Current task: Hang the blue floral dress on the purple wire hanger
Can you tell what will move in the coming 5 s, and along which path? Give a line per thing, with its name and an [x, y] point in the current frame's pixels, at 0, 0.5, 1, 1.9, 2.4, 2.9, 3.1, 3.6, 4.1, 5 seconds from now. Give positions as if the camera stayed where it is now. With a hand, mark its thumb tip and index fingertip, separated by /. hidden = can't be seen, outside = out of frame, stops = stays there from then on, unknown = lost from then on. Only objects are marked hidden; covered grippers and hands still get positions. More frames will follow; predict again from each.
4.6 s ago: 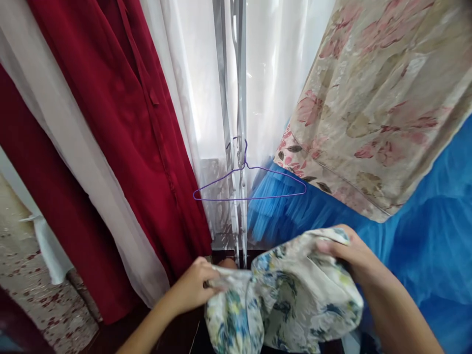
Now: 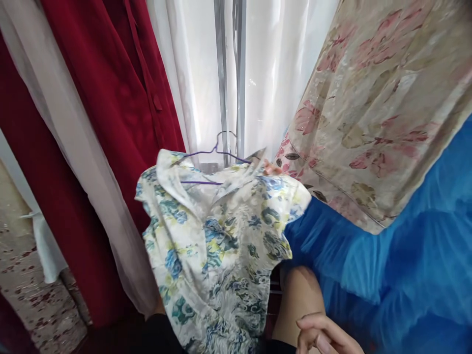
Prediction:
white dress with blue floral print: hidden hidden [219, 245] [228, 243] [223, 238] [228, 242] [231, 241] [214, 231] [236, 263] [276, 303]

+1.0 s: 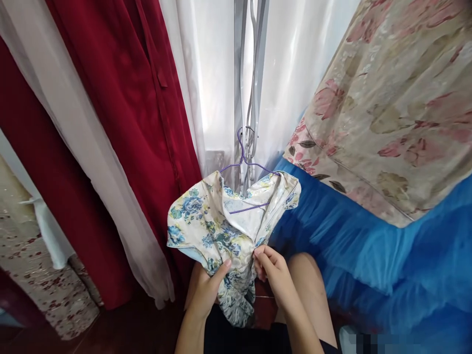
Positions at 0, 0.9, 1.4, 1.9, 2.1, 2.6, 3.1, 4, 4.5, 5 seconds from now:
white dress with blue floral print: [230, 238] [241, 236] [236, 231] [246, 236] [250, 234] [228, 223] [250, 256] [294, 297] [288, 258] [252, 251]
purple wire hanger: [246, 181] [246, 181] [246, 181] [246, 181] [246, 181] [246, 181] [246, 181] [246, 181] [246, 181] [237, 176]
left hand: [226, 258]/[217, 243] [248, 268]/[248, 274] [245, 273]/[244, 278] [248, 193]/[250, 198] [251, 198]/[256, 192] [151, 173]/[157, 177] [209, 239]/[214, 239] [277, 290]/[282, 289] [251, 297]/[251, 306] unknown
right hand: [256, 248]/[258, 262] [254, 244]/[256, 260] [245, 186]/[243, 195] [252, 202]/[254, 212] [255, 201]/[255, 212] [243, 227]/[249, 238] [267, 258]/[272, 275] [291, 297]/[293, 292] [308, 196]/[314, 202] [266, 178]/[263, 180]

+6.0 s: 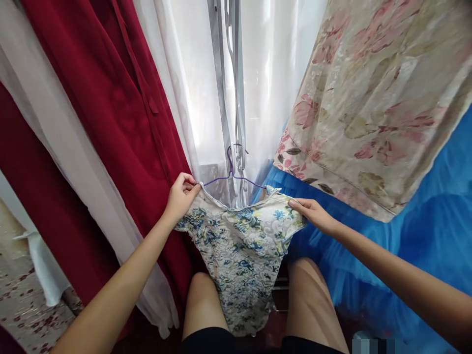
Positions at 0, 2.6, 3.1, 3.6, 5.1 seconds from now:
white dress with blue floral print: [240, 251] [258, 252] [256, 260] [243, 251] [252, 243]
purple wire hanger: [232, 188] [248, 178] [251, 189] stops
left hand: [200, 185]/[194, 185] [225, 263]/[221, 259] [235, 292]/[229, 279] unknown

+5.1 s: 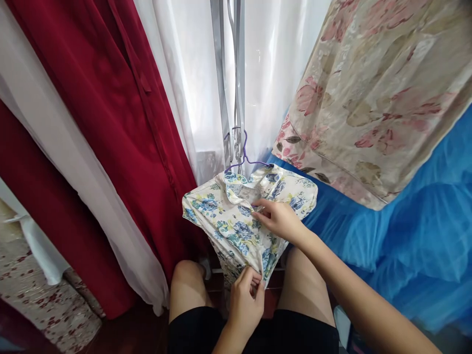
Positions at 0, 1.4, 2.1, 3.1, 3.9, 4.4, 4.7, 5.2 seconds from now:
white dress with blue floral print: [247, 228] [244, 230] [250, 229] [249, 223] [248, 228] [246, 224] [240, 213] [278, 235]
left hand: [259, 281]/[261, 285] [261, 286]/[262, 290] [255, 262]/[257, 262] [246, 174]/[247, 182] [248, 174]/[249, 184] [242, 163]/[243, 172] [170, 175]/[172, 186] [244, 235]/[249, 238]
right hand: [253, 214]/[251, 209] [260, 217]/[254, 215] [262, 182]/[258, 180] [252, 193]/[251, 191] [252, 186]/[253, 199] [253, 193]/[258, 211] [248, 219]/[254, 235] [307, 240]/[303, 247]

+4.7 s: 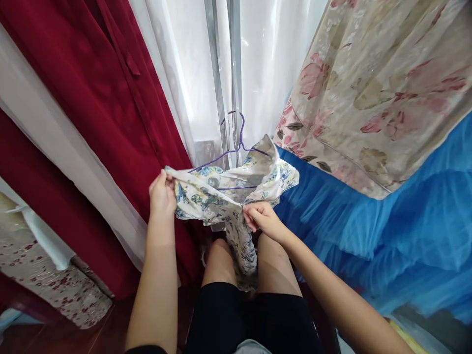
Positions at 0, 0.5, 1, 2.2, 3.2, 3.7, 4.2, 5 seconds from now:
white dress with blue floral print: [236, 205] [275, 226] [273, 283] [233, 224] [246, 225] [254, 222] [245, 225] hidden
left hand: [164, 166]/[167, 178] [240, 226]/[245, 229] [274, 260]/[280, 239] [180, 188]/[187, 178] [201, 179]/[203, 173] [193, 176]/[197, 179] [188, 179]/[188, 188] unknown
right hand: [243, 211]/[250, 226] [304, 231]/[300, 238] [294, 248]/[262, 258] [255, 189]/[263, 196] [286, 184]/[301, 161] unknown

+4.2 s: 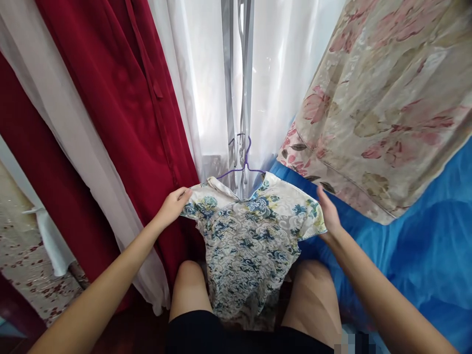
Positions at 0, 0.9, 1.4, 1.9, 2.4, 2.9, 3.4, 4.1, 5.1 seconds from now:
white dress with blue floral print: [249, 241] hidden hidden hidden [230, 241] [236, 233] [236, 232] [236, 233] [241, 256]
purple wire hanger: [246, 181] hidden hidden hidden [232, 183] stops

